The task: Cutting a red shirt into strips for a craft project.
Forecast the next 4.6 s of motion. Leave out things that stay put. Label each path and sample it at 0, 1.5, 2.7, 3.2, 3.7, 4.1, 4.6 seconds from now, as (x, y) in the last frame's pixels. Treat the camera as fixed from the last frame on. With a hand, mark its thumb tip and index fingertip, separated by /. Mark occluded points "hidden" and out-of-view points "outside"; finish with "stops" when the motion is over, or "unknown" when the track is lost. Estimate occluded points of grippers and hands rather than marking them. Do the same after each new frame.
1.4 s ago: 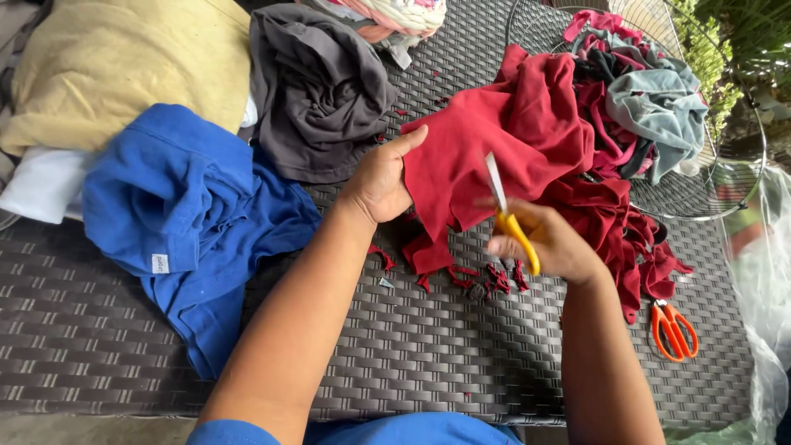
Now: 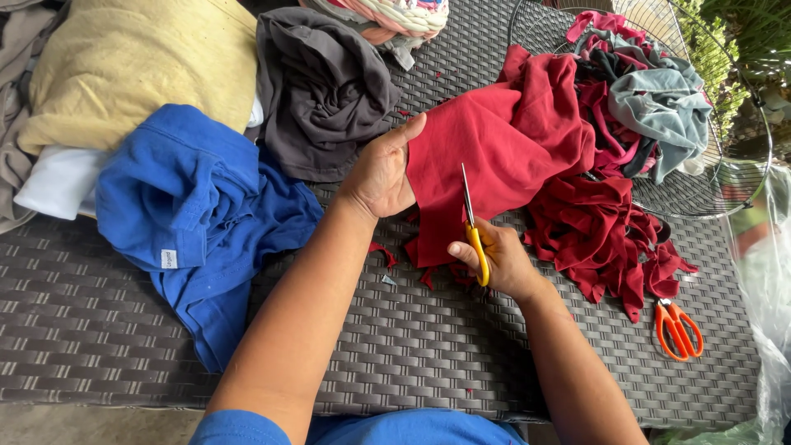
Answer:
red shirt: (501, 142) (505, 140) (511, 138) stops
yellow-handled scissors: (473, 230) (472, 223) (484, 207) (486, 220) (489, 209) (488, 216) (491, 210)
left hand: (431, 116)/(456, 119) (442, 165)/(461, 126) (453, 185)/(473, 137) (478, 169)/(475, 133) (482, 177)/(479, 139) (481, 165)/(477, 140) (484, 178)/(482, 141)
right hand: (449, 247)/(468, 254) (445, 240)/(462, 251) (455, 221)/(472, 237) (461, 234)/(472, 247) (460, 221)/(473, 236) (461, 228)/(473, 245) (465, 225)/(480, 237)

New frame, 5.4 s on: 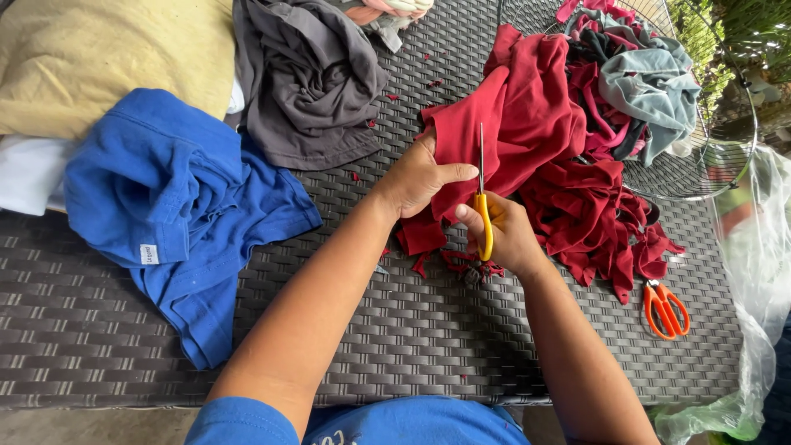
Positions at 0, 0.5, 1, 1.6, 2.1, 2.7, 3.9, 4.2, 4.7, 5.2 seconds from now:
left hand: (475, 177)/(472, 137) (472, 153)/(466, 131) (480, 172)/(470, 135) (470, 153)/(462, 131) (472, 172)/(470, 129) (472, 178)/(473, 131) (470, 169)/(469, 129) (471, 177)/(472, 133) (464, 150)/(462, 125) (459, 152)/(459, 126)
right hand: (454, 209)/(468, 227) (456, 226)/(468, 240) (461, 215)/(476, 232) (468, 223)/(482, 240) (473, 227)/(488, 237) (471, 223)/(480, 232) (466, 220)/(478, 227) (466, 219)/(479, 230) (465, 221)/(481, 234) (459, 213)/(472, 228)

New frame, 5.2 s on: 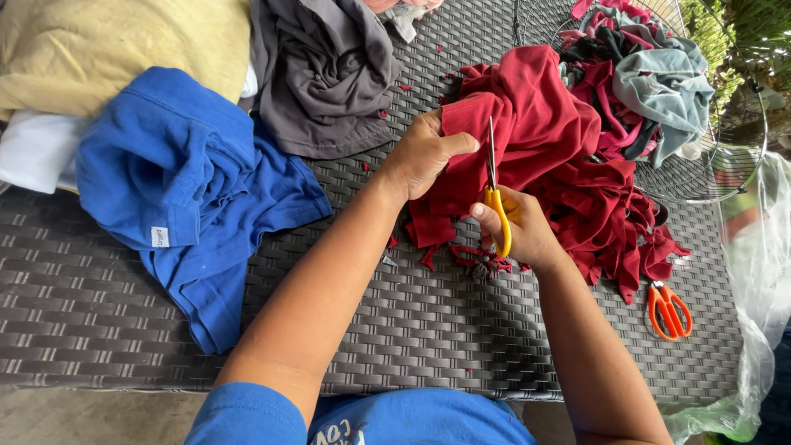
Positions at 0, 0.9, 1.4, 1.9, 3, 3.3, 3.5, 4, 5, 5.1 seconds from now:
yellow-handled scissors: (493, 190) (485, 193) (486, 185) (488, 183) (485, 184) (486, 176) (489, 177) (523, 182) (514, 167) (509, 170)
left hand: (474, 148)/(476, 122) (465, 136)/(464, 118) (468, 142)/(469, 121) (471, 150)/(474, 126) (481, 140)/(479, 113) (484, 147)/(479, 115) (484, 149)/(482, 115) (461, 177)/(482, 142) stops
right hand: (471, 208)/(482, 224) (465, 207)/(476, 225) (465, 199)/(475, 216) (469, 197)/(475, 213) (464, 199)/(470, 214) (467, 188)/(469, 205) (469, 189)/(472, 208) (524, 222)/(530, 210) (524, 211)/(509, 181) (521, 215)/(509, 188)

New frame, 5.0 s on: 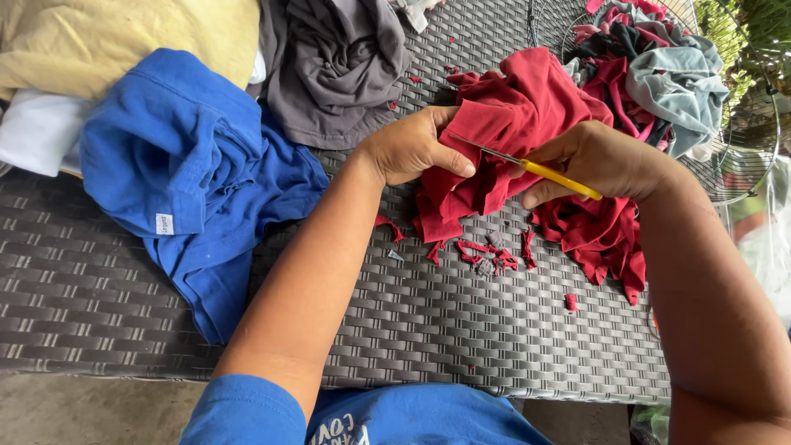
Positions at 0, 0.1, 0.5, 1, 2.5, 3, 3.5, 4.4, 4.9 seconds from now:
yellow-handled scissors: (524, 163) (519, 165) (515, 162) (502, 157) (488, 151) (490, 151) (491, 153) (494, 125) (575, 121)
left hand: (465, 174)/(491, 136) (465, 176)/(488, 139) (466, 177)/(492, 136) (473, 181)/(487, 133) (466, 184)/(485, 135) (465, 183)/(484, 136) (461, 182)/(486, 122) (478, 182)/(501, 118) (482, 133)/(483, 83)
right hand: (533, 209)/(517, 177) (530, 213)/(517, 185) (524, 206)/(508, 179) (506, 207)/(492, 172) (492, 211)/(497, 170) (493, 211)/(500, 174) (500, 219)/(497, 155) (486, 174)/(493, 154) (521, 134)/(540, 107)

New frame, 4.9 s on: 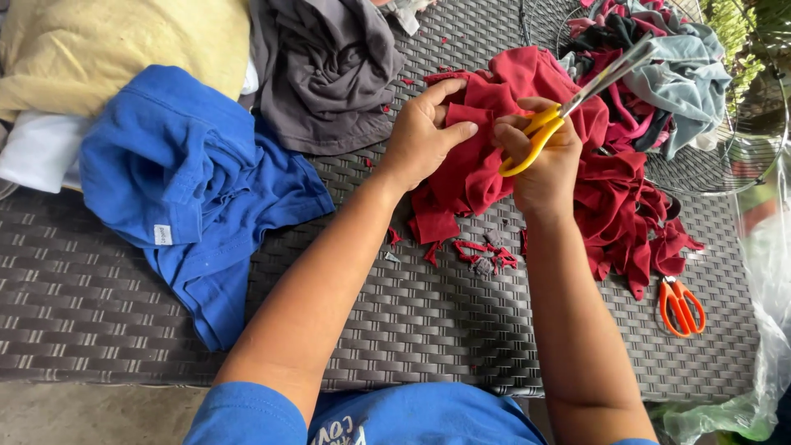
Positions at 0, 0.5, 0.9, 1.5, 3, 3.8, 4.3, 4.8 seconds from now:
yellow-handled scissors: (559, 115) (558, 147) (567, 150) (566, 156) (571, 150) (516, 184) (527, 192) (531, 195)
left hand: (469, 132)/(467, 84) (475, 126)/(479, 88) (484, 145)/(469, 78) (494, 143)/(469, 80) (503, 159)/(495, 93) (496, 152)/(478, 73) (496, 157)/(478, 63) (484, 168)/(475, 68)
right hand: (506, 131)/(524, 103) (501, 143)/(525, 127) (513, 143)/(540, 136) (517, 146)/(539, 136) (507, 158)/(530, 134) (492, 217)/(494, 169) (509, 225)/(505, 185) (523, 234)/(519, 191)

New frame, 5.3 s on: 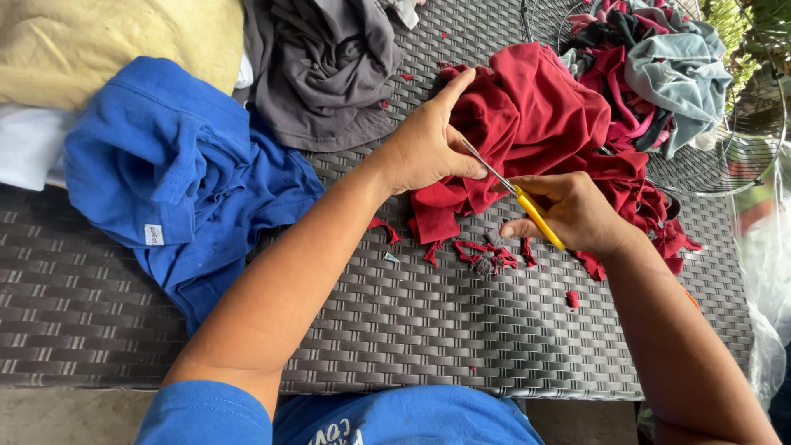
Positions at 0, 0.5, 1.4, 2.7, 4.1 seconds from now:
yellow-handled scissors: (517, 193) (516, 198) (556, 133) (491, 174) (492, 177)
left hand: (475, 177)/(473, 70) (468, 182)/(465, 83) (490, 150)/(471, 96) (468, 137)/(449, 86) (479, 148)/(474, 116)
right hand: (507, 236)/(509, 190) (510, 239)/(509, 204) (502, 149)/(523, 121) (462, 192)/(499, 157) (458, 203)/(490, 155)

